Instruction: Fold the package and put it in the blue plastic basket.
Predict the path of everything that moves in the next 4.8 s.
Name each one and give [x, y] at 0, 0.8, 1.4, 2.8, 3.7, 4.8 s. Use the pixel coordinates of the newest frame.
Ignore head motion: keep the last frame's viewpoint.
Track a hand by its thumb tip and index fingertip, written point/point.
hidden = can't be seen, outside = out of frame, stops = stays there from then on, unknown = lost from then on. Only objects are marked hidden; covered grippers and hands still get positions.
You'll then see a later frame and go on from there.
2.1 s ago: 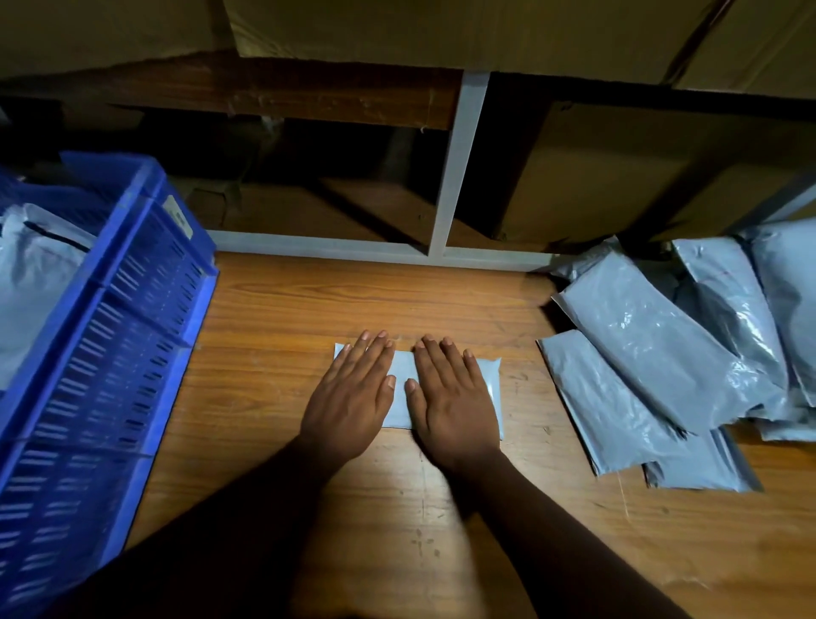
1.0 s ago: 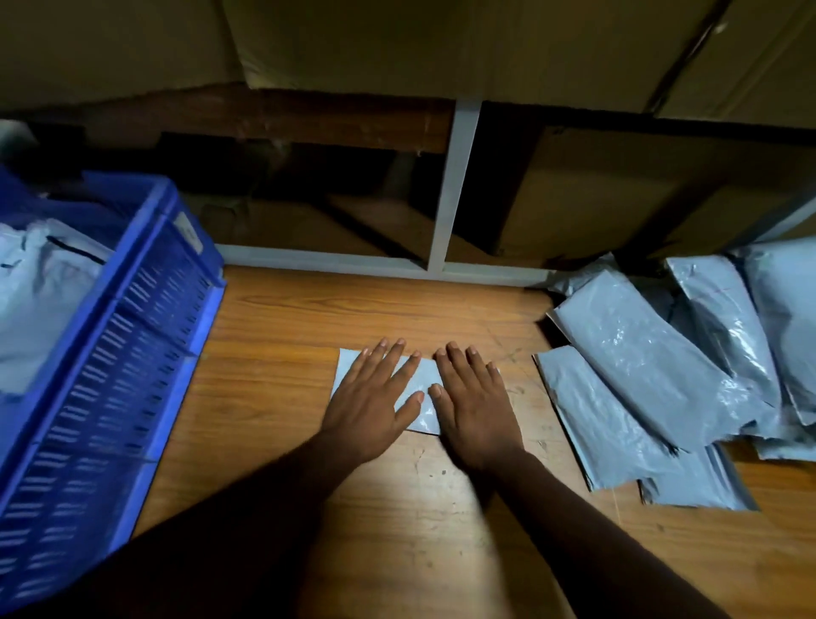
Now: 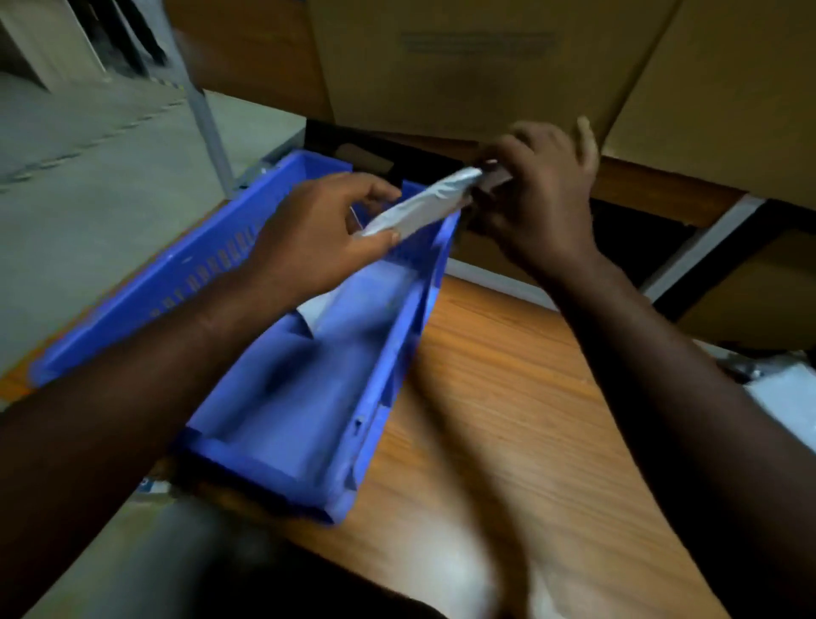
grey plastic mailer package: [427, 207] [334, 270] [339, 264] stops
small grey plastic mailer package: [773, 488] [773, 488] [773, 488] [773, 488] [624, 456] [573, 444]
left hand: [393, 236]/[397, 201] [300, 270]/[295, 249] [301, 274]/[290, 279] [575, 335]/[586, 317] [635, 456]/[617, 423] [608, 429]/[578, 398]
right hand: [476, 197]/[475, 167] [338, 251]/[358, 246] [324, 239]/[352, 252] [634, 349]/[623, 332] [657, 483]/[652, 473] [600, 436]/[590, 422]

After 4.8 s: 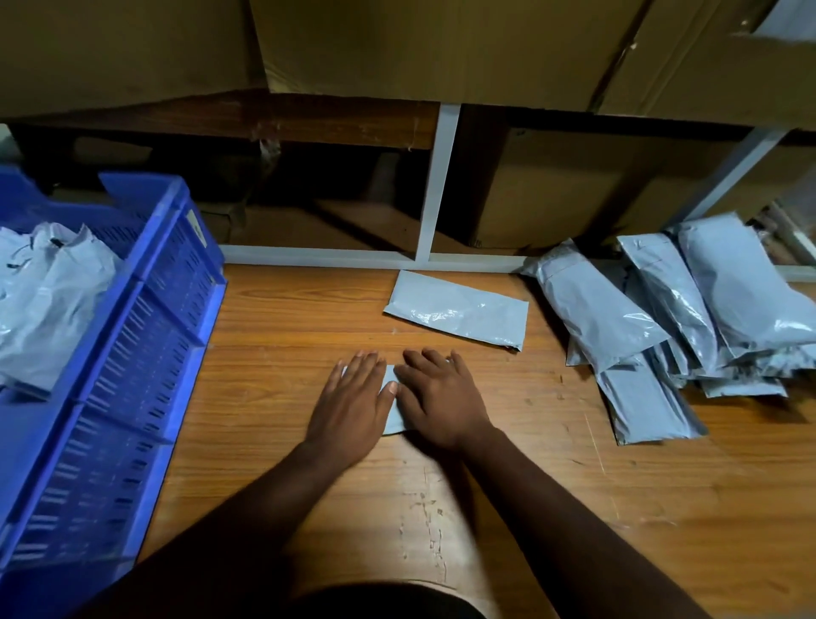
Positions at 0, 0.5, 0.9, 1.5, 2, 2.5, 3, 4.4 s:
small grey plastic mailer package: [398, 398] [390, 395] [391, 395] [396, 404] [394, 404] [394, 405] [400, 408] [397, 376]
left hand: [395, 382]/[384, 354] [383, 377]/[376, 358] [383, 378]/[377, 360] [393, 400]/[373, 361] [393, 398]/[375, 363] [386, 407]/[386, 384] [383, 412]/[368, 370] [352, 383]/[364, 378]
right hand: [404, 386]/[402, 373] [392, 381]/[392, 350] [392, 385]/[391, 352] [417, 396]/[424, 363] [413, 395]/[421, 362] [402, 401]/[401, 373] [427, 409]/[440, 367] [452, 392]/[442, 382]

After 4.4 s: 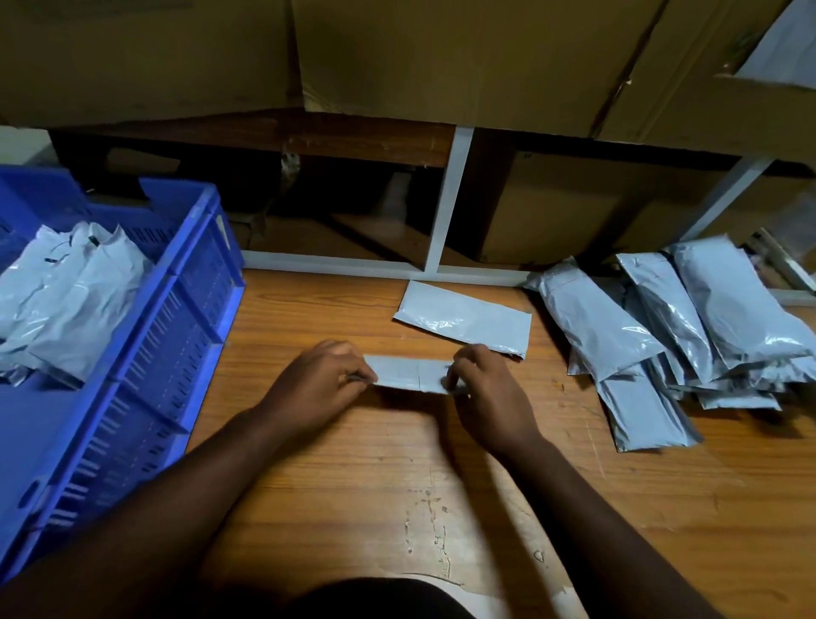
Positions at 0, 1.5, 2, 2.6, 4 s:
small grey plastic mailer package: [408, 375] [400, 398] [406, 396] [410, 398] [406, 405]
left hand: [365, 381]/[377, 376] [390, 401]/[372, 362] [389, 404]/[364, 358] [385, 415]/[352, 364] [385, 386]/[369, 362]
right hand: [459, 394]/[450, 383] [426, 384]/[435, 354] [438, 394]/[457, 361] [455, 422]/[480, 385] [452, 399]/[453, 371]

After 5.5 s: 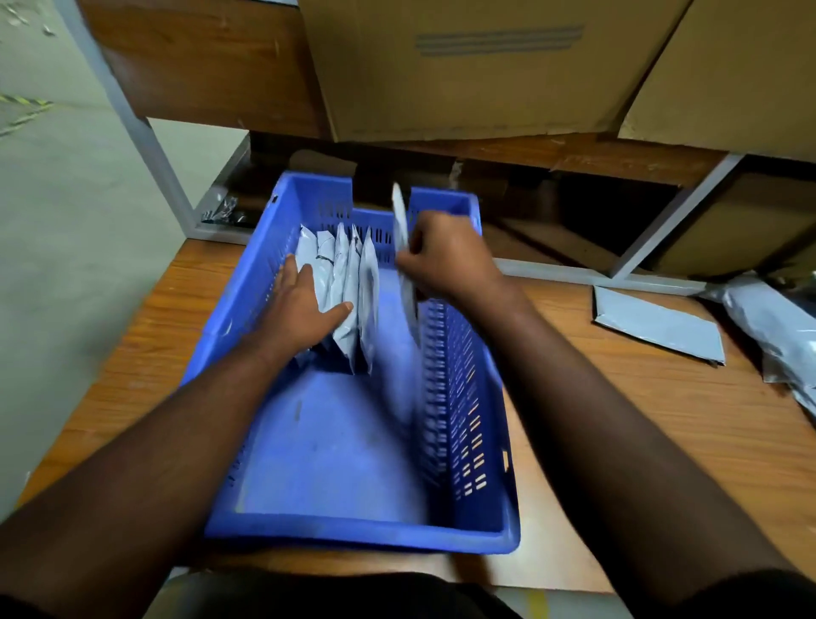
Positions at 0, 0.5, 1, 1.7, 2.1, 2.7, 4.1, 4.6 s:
small grey plastic mailer package: [404, 262] [379, 297] [373, 297] [379, 295] [386, 277] stops
grey mailer package with black stripe: [659, 324] [659, 324] [659, 324] [659, 324] [659, 324] [659, 321] [641, 386] [644, 388]
left hand: [347, 305]/[303, 266] [342, 299]/[310, 267] [363, 314]/[318, 270] [366, 303]/[323, 265] [413, 254]/[418, 227] [661, 328]/[662, 320] [628, 375]/[611, 349] [655, 372]/[627, 350]
right hand: [407, 253]/[415, 257] [376, 279]/[386, 280] [375, 267]/[365, 282] [375, 264]/[388, 268] [467, 222]/[453, 219] [646, 340]/[662, 304] [640, 375]/[626, 347] [671, 371]/[658, 345]

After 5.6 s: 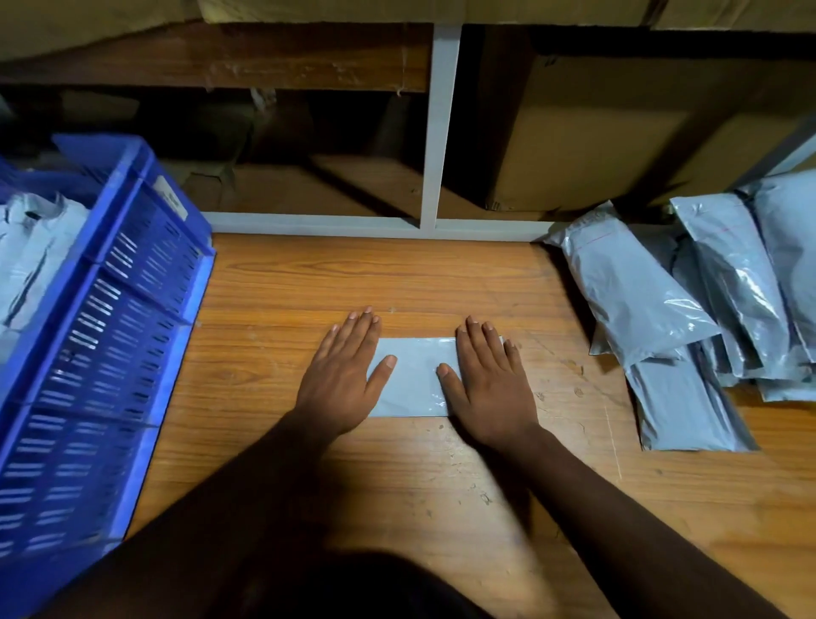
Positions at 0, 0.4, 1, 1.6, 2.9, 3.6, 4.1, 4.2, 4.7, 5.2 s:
grey mailer package with black stripe: [418, 376] [421, 379] [416, 380] [416, 378] [425, 347] [419, 349] [426, 350] [425, 349] [426, 351] [367, 382]
left hand: [391, 357]/[374, 317] [402, 364]/[397, 329] [395, 372]/[370, 329] [365, 355]/[364, 340] [389, 336]/[383, 304] [395, 346]/[368, 304] [427, 351]/[408, 306] [427, 354]/[406, 307] [400, 354]/[374, 307] [341, 352]/[346, 332]
right hand: [449, 363]/[465, 328] [418, 364]/[418, 331] [446, 369]/[458, 328] [484, 364]/[484, 344] [401, 338]/[402, 306] [420, 349]/[430, 308] [456, 332]/[466, 296] [455, 330]/[467, 296] [467, 338]/[487, 298] [387, 367]/[384, 323]

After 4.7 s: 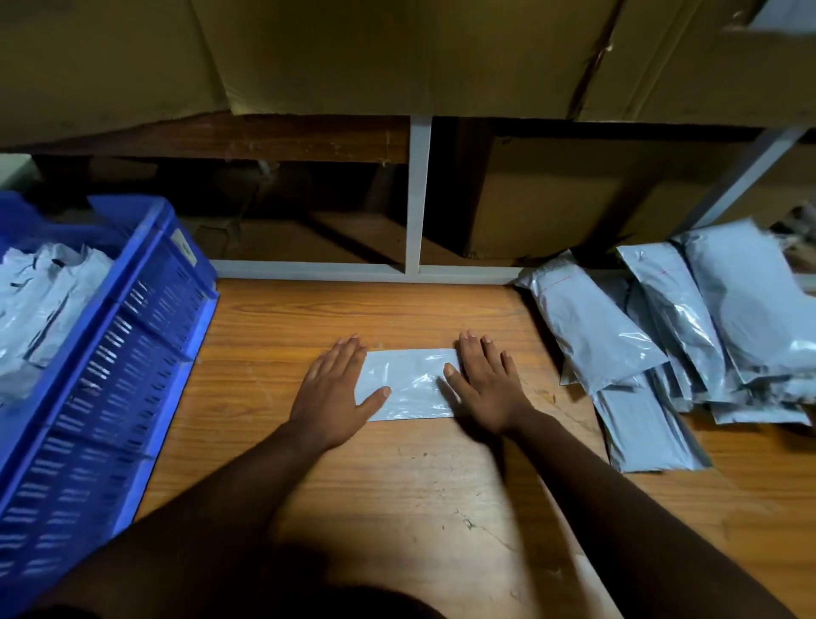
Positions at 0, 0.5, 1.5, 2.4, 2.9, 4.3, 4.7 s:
grey mailer package with black stripe: [411, 384] [356, 411] outside [93, 323] outside hidden hidden
glossy grey plastic mailer package: [592, 324] [592, 324] [592, 324] [592, 324] [592, 324] [571, 312] [440, 377]
left hand: [387, 386]/[363, 344] [333, 382]/[337, 364] outside [25, 346]/[12, 287] outside [503, 345]/[511, 323] [395, 387]/[398, 368]
right hand: [447, 370]/[465, 335] [373, 396]/[371, 357] outside [59, 295]/[110, 305] outside [567, 345]/[587, 307] [449, 407]/[436, 388]

